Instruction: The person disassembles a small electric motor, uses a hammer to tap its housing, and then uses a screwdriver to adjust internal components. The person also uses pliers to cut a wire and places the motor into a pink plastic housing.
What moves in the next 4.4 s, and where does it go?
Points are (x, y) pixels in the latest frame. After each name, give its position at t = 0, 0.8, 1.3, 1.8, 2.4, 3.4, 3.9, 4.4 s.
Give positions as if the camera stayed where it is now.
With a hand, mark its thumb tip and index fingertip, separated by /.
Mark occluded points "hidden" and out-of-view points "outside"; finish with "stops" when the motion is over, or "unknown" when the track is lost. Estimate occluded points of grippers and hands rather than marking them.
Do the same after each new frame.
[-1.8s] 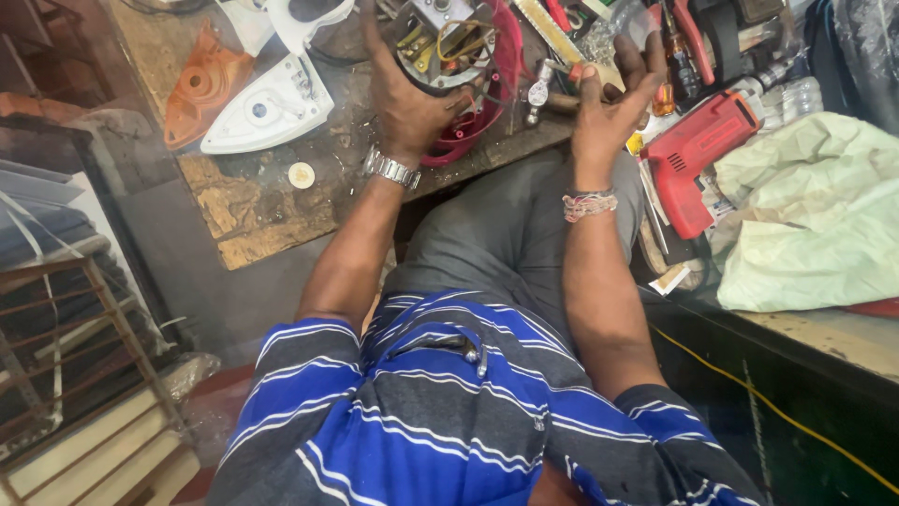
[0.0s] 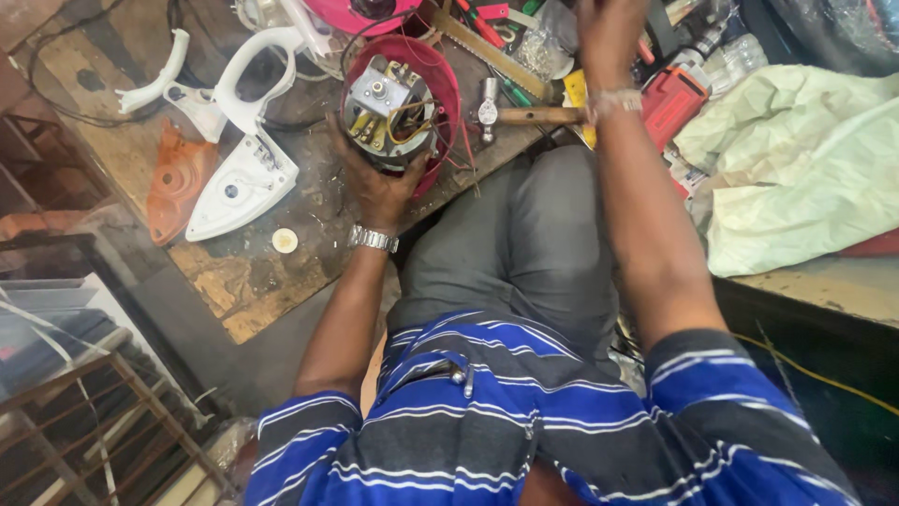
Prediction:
small electric motor: (386, 110) (390, 109) (392, 107) (395, 104) (394, 113) (417, 98) (419, 103) (417, 90)
dark pink round motor housing: (410, 105) (410, 105) (410, 105) (410, 105) (399, 116) (426, 102) (429, 109) (425, 94)
left hand: (430, 157)/(326, 120) (433, 155)/(332, 116) (431, 155)/(336, 118) (433, 156)/(337, 116) (428, 180)/(335, 134) (399, 168)/(355, 88) (404, 168)/(361, 96) (395, 155)/(365, 131)
right hand: outside (567, 66)/(572, 61) unknown

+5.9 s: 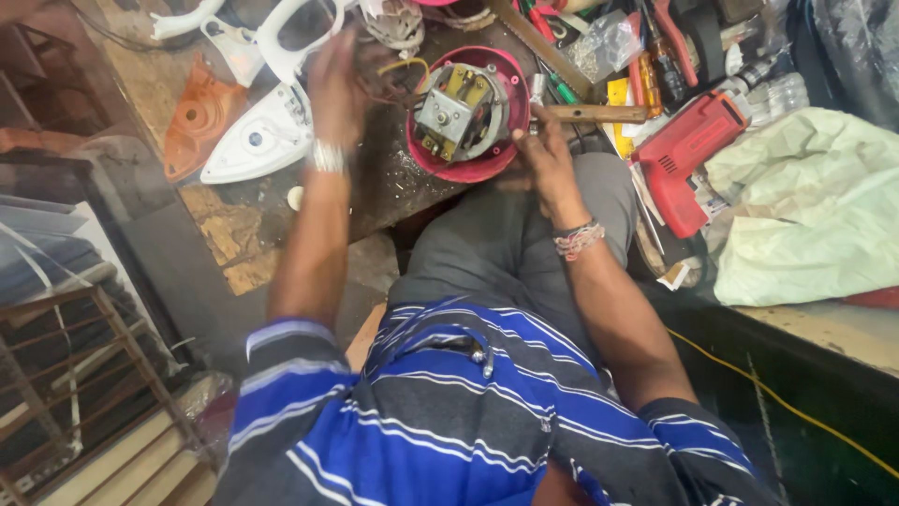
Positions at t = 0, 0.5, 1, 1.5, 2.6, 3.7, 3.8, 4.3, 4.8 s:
small electric motor: (461, 112) (454, 87) (454, 92) (448, 92) (466, 68) (444, 83) (443, 79) (368, 171) (424, 112)
dark pink round motor housing: (468, 115) (460, 87) (456, 92) (451, 90) (472, 81) (444, 89) (446, 85) (379, 175) (427, 115)
left hand: (358, 49)/(371, 39) (411, 112)/(391, 68) (359, 88)/(392, 55) (335, 122)/(338, 112) (455, 86)/(447, 45) (420, 119)/(394, 69) (424, 116)/(397, 66) (347, 203)/(325, 159) (401, 151)/(374, 93)
right hand: (520, 134)/(531, 107) (482, 141)/(489, 113) (518, 94)/(528, 81) (506, 83)/(516, 62) (515, 81)/(520, 62) (500, 87)/(512, 44) (496, 96)/(513, 43) (421, 203)/(436, 126) (467, 145)/(494, 74)

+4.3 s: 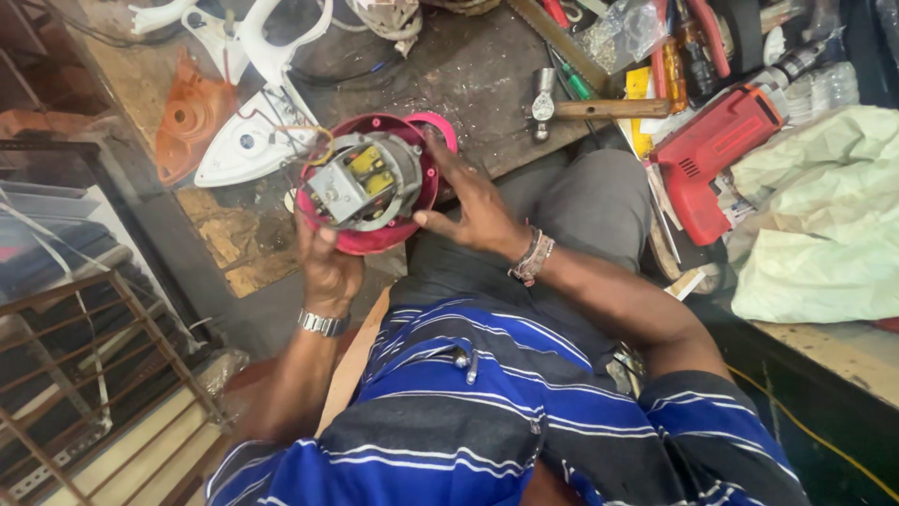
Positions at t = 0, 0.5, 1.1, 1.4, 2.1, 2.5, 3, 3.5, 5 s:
small electric motor: (360, 183) (419, 119) (443, 77) (437, 75) (445, 79) (452, 79) (446, 95) stops
dark pink round motor housing: (372, 186) (420, 128) (449, 91) (453, 87) (452, 95) (449, 107) (449, 112) (446, 99) (446, 99)
wooden-handled hammer: (597, 108) (597, 108) (581, 104) (604, 100) (641, 100) (668, 99) stops
left hand: (332, 230)/(313, 171) (387, 177)/(361, 100) (410, 133)/(369, 65) (409, 131)/(377, 68) (423, 116)/(347, 62) (404, 114)/(366, 56) (341, 131)/(322, 74) (298, 209)/(275, 201) (364, 49)/(363, 48)
right hand: (417, 219)/(432, 135) (466, 159)/(498, 76) (569, 120)/(577, 86) (578, 102)/(581, 94) (719, 88)/(747, 70) (520, 76)/(538, 54) (518, 92)/(522, 72) (518, 77)/(522, 64) (534, 77)/(544, 44)

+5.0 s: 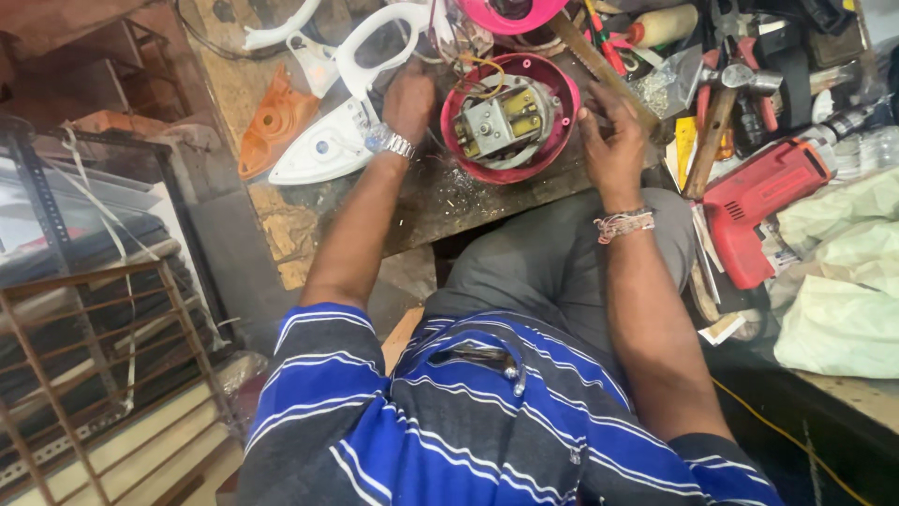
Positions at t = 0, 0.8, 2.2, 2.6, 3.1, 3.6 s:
left hand: (428, 80)/(427, 80) (403, 118)/(405, 116) (354, 177)/(350, 177) (389, 217)/(385, 212) (357, 161)/(360, 164) (350, 158)/(351, 156)
right hand: (580, 112)/(593, 85) (594, 107)/(606, 80) (601, 103)/(612, 79) (598, 104)/(608, 79) stops

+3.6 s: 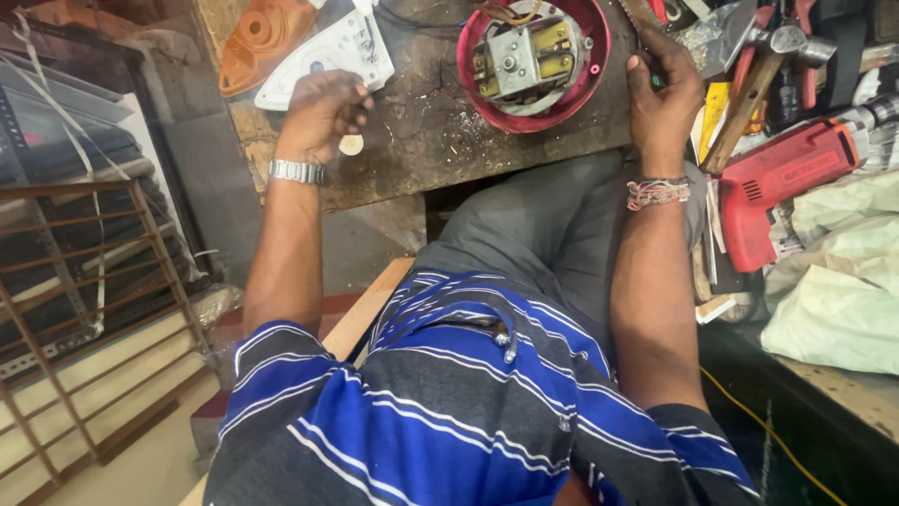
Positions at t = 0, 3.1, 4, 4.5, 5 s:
long flat metal saw blade: (636, 14) (626, 10) (693, 21) (860, 96) (840, 136)
right hand: (635, 59)/(648, 33) (637, 40)/(648, 20) (696, 46)/(716, 36) (864, 153)/(875, 136) (717, 14)/(725, 10)

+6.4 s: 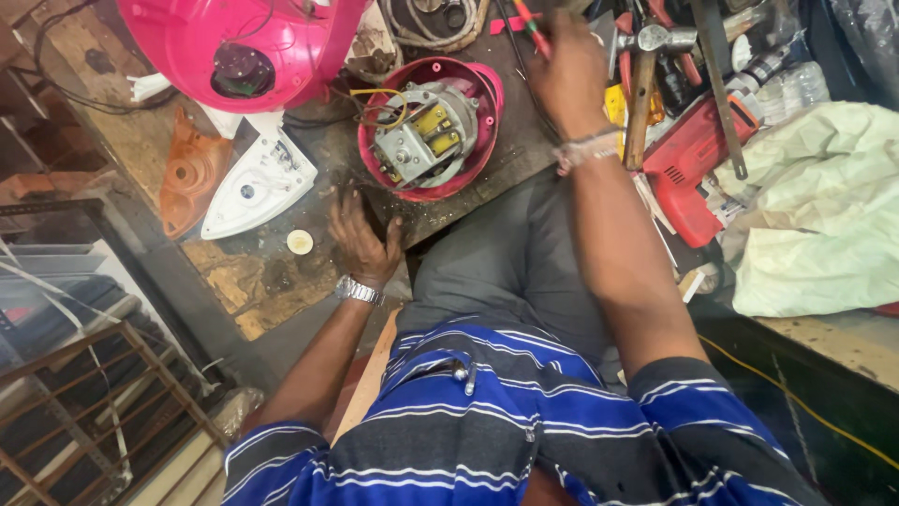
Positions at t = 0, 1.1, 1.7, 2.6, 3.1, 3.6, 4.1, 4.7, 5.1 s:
red-handled screwdriver: (535, 34) hidden hidden (552, 76) (552, 76) hidden hidden hidden hidden
small flat pink plastic piece: (507, 24) (507, 24) (508, 40) hidden hidden (611, 17) stops
right hand: (541, 54)/(552, 28) (547, 63)/(550, 33) (524, 46)/(515, 28) (667, 9)/(689, 14) (585, 35)/(594, 22) (469, 52)/(459, 33) outside/(513, 7) (492, 20)/(497, 5) (459, 59)/(458, 8)

